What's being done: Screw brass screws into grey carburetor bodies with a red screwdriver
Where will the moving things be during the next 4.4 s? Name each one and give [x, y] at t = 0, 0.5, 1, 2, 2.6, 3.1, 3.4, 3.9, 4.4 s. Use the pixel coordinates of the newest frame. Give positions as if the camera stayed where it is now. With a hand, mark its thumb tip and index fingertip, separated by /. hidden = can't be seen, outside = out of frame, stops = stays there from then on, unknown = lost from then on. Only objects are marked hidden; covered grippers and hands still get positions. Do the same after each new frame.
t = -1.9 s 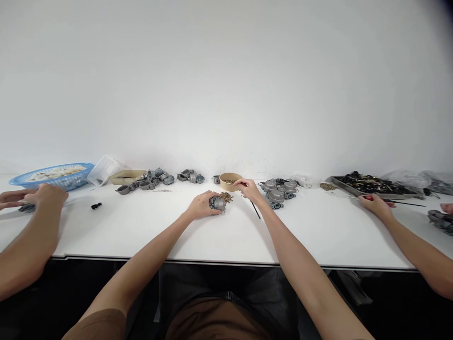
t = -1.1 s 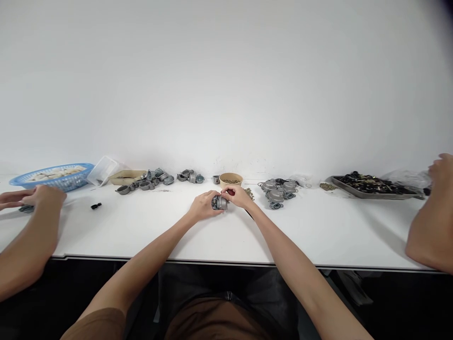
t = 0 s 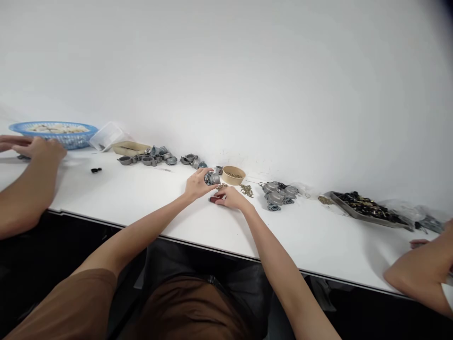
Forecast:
red-handled screwdriver: [220, 199] [225, 202] [225, 202] [225, 202] [225, 202] [225, 202] [225, 202] [220, 202] [224, 207]
grey carburetor body: [212, 178] [220, 182] [300, 177] [297, 210] [298, 209] [297, 210] [299, 206] stops
grey carburetor body: hidden hidden hidden [136, 179] [136, 179] [136, 179] [136, 179] [162, 182] [184, 185]
left hand: [217, 184]/[213, 171] [221, 185]/[221, 173] [220, 185]/[222, 187] [217, 189]/[218, 192] [217, 190]/[218, 193] [215, 193]/[217, 195] [217, 195]/[218, 196] [162, 169]/[151, 161] [188, 190]/[189, 182]
right hand: [216, 200]/[214, 200] [213, 181]/[223, 165] [290, 178]/[305, 167] [287, 206]/[297, 198] [286, 203]/[300, 198] [287, 199]/[301, 197] [294, 173]/[296, 174] [214, 204]/[211, 202] [225, 212]/[218, 208]

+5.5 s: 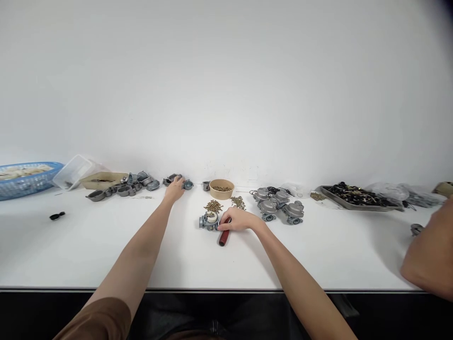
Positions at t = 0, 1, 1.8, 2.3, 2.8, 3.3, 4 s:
grey carburetor bowl cover: [177, 180] [176, 182] [215, 200] [211, 205] [211, 208] [210, 210] [210, 214]
left hand: [183, 190]/[185, 183] [183, 184]/[179, 179] [208, 207]/[222, 206] [199, 208]/[210, 193] [203, 212]/[208, 205] [203, 213]/[209, 210] [201, 210]/[204, 210]
right hand: [219, 230]/[222, 232] [227, 201]/[223, 201] [212, 208]/[213, 191] [210, 211]/[212, 196] [212, 213]/[216, 204] [214, 213]/[216, 204] [214, 216]/[216, 207]

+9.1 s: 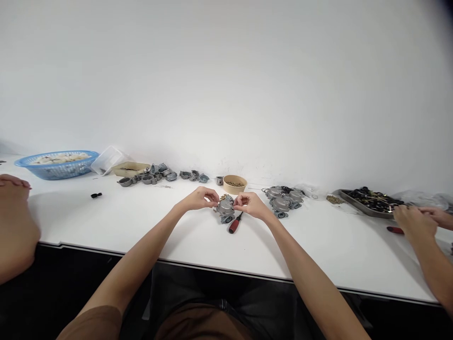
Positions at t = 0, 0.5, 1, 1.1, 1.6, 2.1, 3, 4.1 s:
red-handled screwdriver: [237, 221] [237, 221] [237, 221] [237, 220] [241, 219] [249, 203] [250, 190] [250, 191]
left hand: [218, 205]/[219, 203] [217, 205]/[219, 205] [231, 221]/[232, 196] [233, 222]/[233, 196] [231, 219]/[234, 197] [232, 222]/[235, 197] [233, 221]/[232, 207] [233, 220]/[231, 206]
right hand: [232, 207]/[243, 207] [233, 208]/[243, 207] [241, 209]/[242, 208] [244, 220]/[238, 217] [241, 228]/[235, 223] [244, 200]/[241, 195] [256, 181]/[260, 169] [254, 182]/[258, 170]

